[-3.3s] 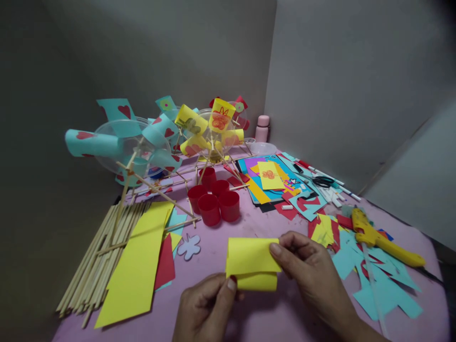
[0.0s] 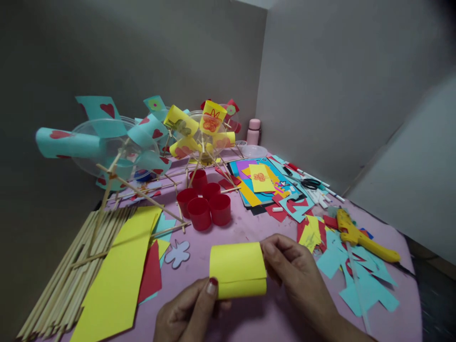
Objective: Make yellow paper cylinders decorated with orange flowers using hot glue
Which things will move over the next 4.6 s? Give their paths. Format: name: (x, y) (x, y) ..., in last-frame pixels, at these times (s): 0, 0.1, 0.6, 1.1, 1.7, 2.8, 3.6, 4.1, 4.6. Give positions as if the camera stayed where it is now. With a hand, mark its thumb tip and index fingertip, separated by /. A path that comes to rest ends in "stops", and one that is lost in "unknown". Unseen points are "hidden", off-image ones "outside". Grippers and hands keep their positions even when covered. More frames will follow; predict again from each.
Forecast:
yellow paper cylinder with orange drawing: (237, 270) (234, 267) (231, 262) (236, 262) (234, 265) (228, 248) (216, 247) (222, 255) (222, 255)
right hand: (260, 244)/(259, 261) (266, 238)/(257, 262) (252, 254)/(260, 283) (250, 265)/(255, 289) (231, 287)/(228, 287) (260, 238)/(246, 243) (266, 227)/(251, 235) (247, 243)/(238, 236) (236, 268)/(233, 237)

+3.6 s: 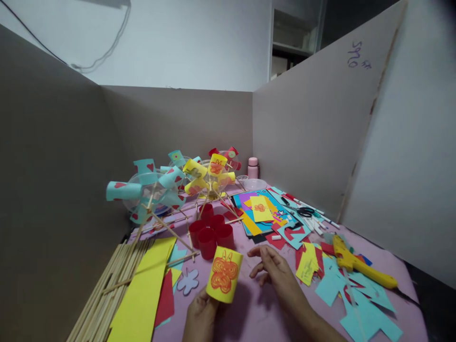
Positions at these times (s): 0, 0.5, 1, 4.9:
yellow paper cylinder with orange drawing: (224, 275) (229, 281) (228, 280) (235, 223)
right hand: (259, 247)/(251, 257) (245, 260)/(240, 258) (237, 281)/(236, 257) (262, 219)/(262, 215)

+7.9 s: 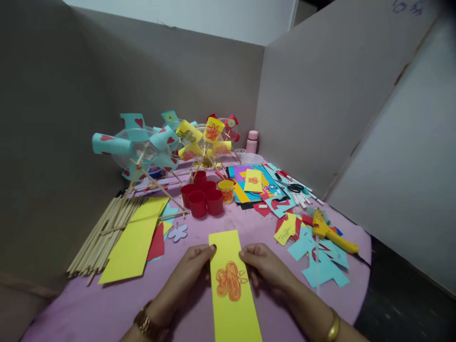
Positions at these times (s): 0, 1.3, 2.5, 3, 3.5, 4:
yellow paper strip with orange drawing: (232, 283) (234, 247) (226, 271) (227, 270) (226, 274) (225, 273)
left hand: (220, 248)/(221, 267) (221, 248)/(226, 266) (208, 240)/(206, 258) (207, 239)/(206, 256) (209, 240)/(211, 257) (206, 242)/(206, 260)
right hand: (235, 253)/(241, 270) (242, 245)/(243, 258) (232, 266)/(241, 278) (232, 264)/(240, 278) (233, 271)/(241, 279) (233, 267)/(241, 274)

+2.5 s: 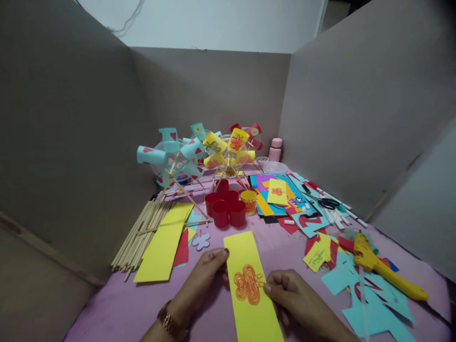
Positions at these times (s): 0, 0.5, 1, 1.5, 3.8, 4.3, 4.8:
yellow paper strip with orange drawing: (249, 286) (250, 285) (249, 289) (248, 288) (255, 305) (255, 305) (264, 324)
yellow hot glue gun: (376, 266) (376, 266) (376, 266) (376, 266) (362, 250) (404, 241) (411, 259)
right hand: (259, 284)/(267, 299) (257, 282)/(266, 299) (258, 289)/(266, 299) (258, 284)/(265, 293) (368, 259)/(367, 254) (403, 244)/(390, 235) (399, 256)/(379, 264)

